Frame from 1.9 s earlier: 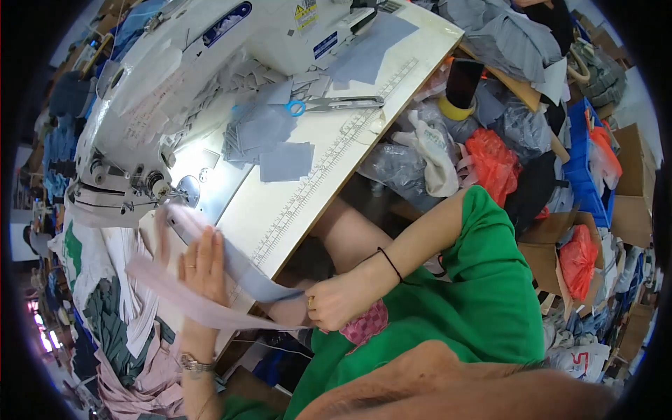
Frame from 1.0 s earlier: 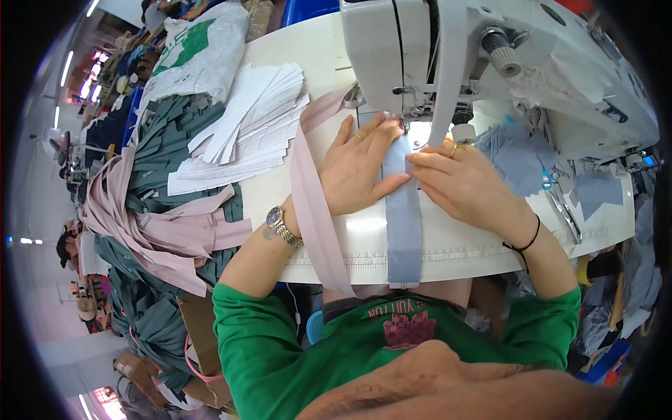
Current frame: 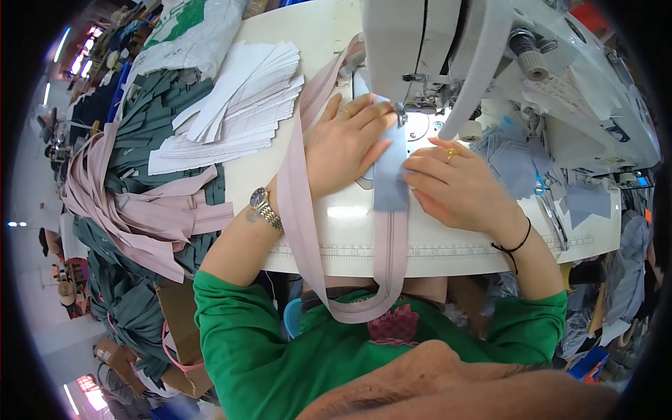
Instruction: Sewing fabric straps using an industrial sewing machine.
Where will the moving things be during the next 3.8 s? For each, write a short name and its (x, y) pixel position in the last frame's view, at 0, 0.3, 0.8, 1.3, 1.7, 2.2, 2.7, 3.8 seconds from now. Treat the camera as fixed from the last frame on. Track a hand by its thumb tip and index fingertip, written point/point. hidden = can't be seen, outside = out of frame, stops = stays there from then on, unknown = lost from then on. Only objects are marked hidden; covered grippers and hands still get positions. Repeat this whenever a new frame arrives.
pink zipper strap with grey panel: (357, 312) (342, 304) (337, 313) (321, 296) (301, 303) (311, 111) (314, 123) hidden
grey fabric strip: hidden hidden hidden hidden hidden hidden (578, 195) (383, 166)
grey fabric strip: hidden hidden hidden hidden hidden hidden (589, 200) (413, 164)
left hand: (385, 142)/(388, 123) (386, 163)/(392, 142) (384, 152)/(396, 128) (342, 147)/(333, 141) (350, 166)/(368, 129) (296, 64)/(303, 48) (308, 52)/(317, 40) (354, 258)/(351, 189)
right hand: (421, 184)/(410, 172) (427, 169)/(412, 154) (421, 179)/(409, 165) (422, 168)/(402, 146) (415, 168)/(395, 146) (420, 174)/(412, 160) (574, 195)/(577, 192) (375, 223)/(373, 208)

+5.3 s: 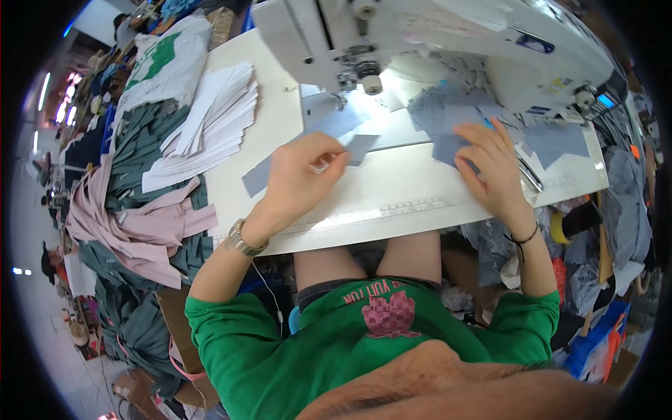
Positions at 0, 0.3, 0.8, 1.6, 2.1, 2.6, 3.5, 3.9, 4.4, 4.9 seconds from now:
grey fabric strip: (299, 149) (317, 133) (283, 132) (285, 134) (303, 128) (302, 124) (305, 124) (279, 127) (271, 131) (273, 132)
grey fabric strip: (462, 131) (457, 118) stops
pink zipper tape: hidden hidden hidden hidden (163, 203) (150, 210) (171, 194) (198, 168) (223, 155) (226, 154)
left hand: (345, 157)/(340, 154) (307, 131)/(303, 129) (323, 138)/(330, 123) (330, 146)/(342, 127) (348, 146)/(343, 139) (212, 201)/(211, 187) (318, 185)/(312, 174) (320, 149)/(325, 132) (335, 145)/(339, 132) (333, 149)/(339, 131)
right hand: (454, 163)/(463, 153) (352, 175)/(355, 134) (374, 151)/(363, 133) (375, 150)/(364, 136) (388, 139)/(370, 124) (386, 134)/(370, 120) (389, 136)/(373, 122) (376, 150)/(364, 131) (375, 155)/(364, 137) (379, 147)/(364, 131)

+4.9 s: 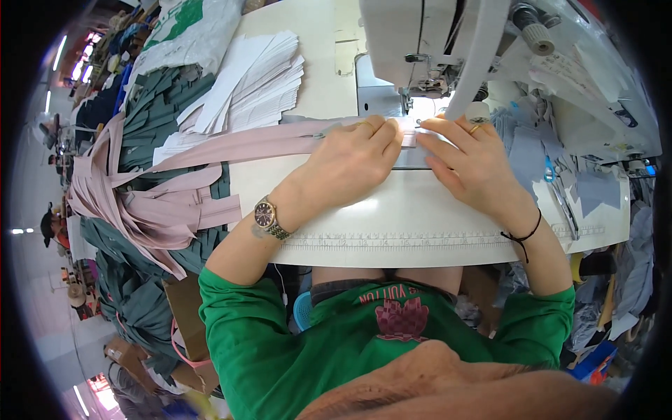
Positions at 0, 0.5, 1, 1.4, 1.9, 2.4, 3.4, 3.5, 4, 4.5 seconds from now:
pink zipper tape: (257, 143) (244, 150) (243, 148) (225, 154) (224, 152) (224, 154) (243, 132) (245, 127) (331, 130) (331, 130)
white fabric strip: hidden hidden (243, 70) (320, 131) (318, 135) (312, 137) (321, 106) (323, 101) (331, 100) (331, 100)
left hand: (382, 152)/(393, 133) (295, 64)/(292, 58) (255, 50)/(254, 49) (375, 148)/(385, 133) (381, 146)/(402, 125) (383, 147)/(398, 127) (380, 139)/(398, 120) (384, 135)/(400, 113) (379, 133)/(389, 114) (299, 174)/(301, 165)
right hand: (432, 159)/(421, 139) (436, 162)/(423, 139) (434, 163)/(421, 140) (432, 165)/(423, 144) (432, 166)/(422, 143) (433, 162)/(418, 140) (424, 163)/(419, 121) (423, 161)/(419, 116) (430, 155)/(425, 112) (399, 204)/(378, 164)

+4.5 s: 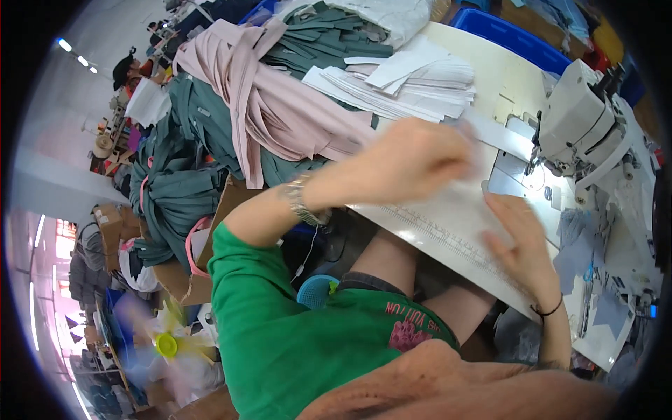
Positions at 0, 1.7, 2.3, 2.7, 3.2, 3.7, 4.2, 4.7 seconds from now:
pink zipper tape: (352, 131) (438, 208) (455, 151) (390, 134) (394, 161) (402, 119) (408, 124) (406, 122)
left hand: (445, 164)/(449, 159) (487, 178)/(493, 163) (405, 134)/(409, 121) (446, 179)/(450, 170) (470, 206)/(463, 194) (479, 169)/(484, 162) (478, 176)/(500, 174) (479, 177)/(506, 175)
right hand: (484, 233)/(488, 194) (503, 227)/(493, 198) (492, 229)/(496, 195) (492, 227)/(502, 196) (491, 236)/(503, 185) (498, 223)/(503, 188) (506, 215)/(506, 191) (500, 215)/(503, 190)

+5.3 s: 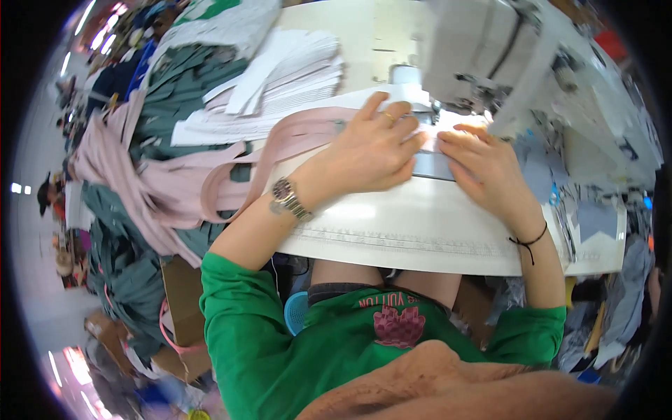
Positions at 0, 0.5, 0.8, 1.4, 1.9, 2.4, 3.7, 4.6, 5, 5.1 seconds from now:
pink zipper tape: (284, 134) (268, 142) (293, 136) (295, 138) (294, 135) (285, 139) (285, 135) stops
grey-green webbing strip: hidden hidden hidden hidden (226, 76) (228, 77) (411, 154) (431, 157) stops
left hand: (406, 155)/(420, 137) (238, 89)/(240, 86) (216, 79)/(212, 84) (234, 53)/(227, 53) (205, 84)/(203, 82) (224, 80)/(216, 82) (396, 154)/(399, 140) (412, 154)/(419, 150) stops

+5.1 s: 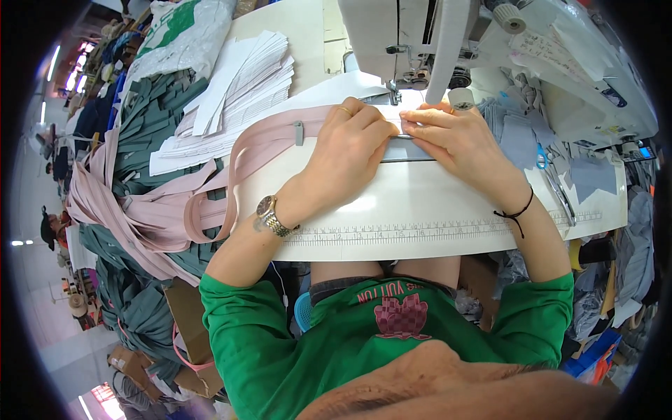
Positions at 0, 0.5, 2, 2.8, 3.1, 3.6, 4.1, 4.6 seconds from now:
grey fabric strip: hidden hidden hidden (379, 101) (379, 98) (374, 89) (372, 87) (370, 86)
pink zipper tape: hidden hidden (322, 105) (280, 126) (282, 125) (282, 117) stops
white fabric strip: (331, 90) (331, 90) (322, 85) (352, 85) (354, 82) (350, 70) (349, 69) (347, 64)
pink zipper tape: (249, 142) (246, 141) (269, 142) (242, 156) (242, 154) (243, 152) (245, 147) (247, 147)
grey-green webbing strip: (401, 136) (400, 135) (337, 129) hidden hidden hidden hidden hidden
left hand: (383, 139)/(390, 132) (382, 136)/(389, 129) (274, 100)/(271, 93) (371, 137)/(388, 119) (374, 136)/(391, 116) (375, 126)/(382, 110) (368, 129)/(379, 111) (371, 118)/(383, 101)
right hand: (417, 140)/(409, 128) (412, 143)/(407, 127) (419, 134)/(404, 120) (421, 146)/(409, 129) (423, 146)/(410, 128) (422, 148)/(409, 122) (421, 148)/(404, 113) (423, 146)/(410, 109)

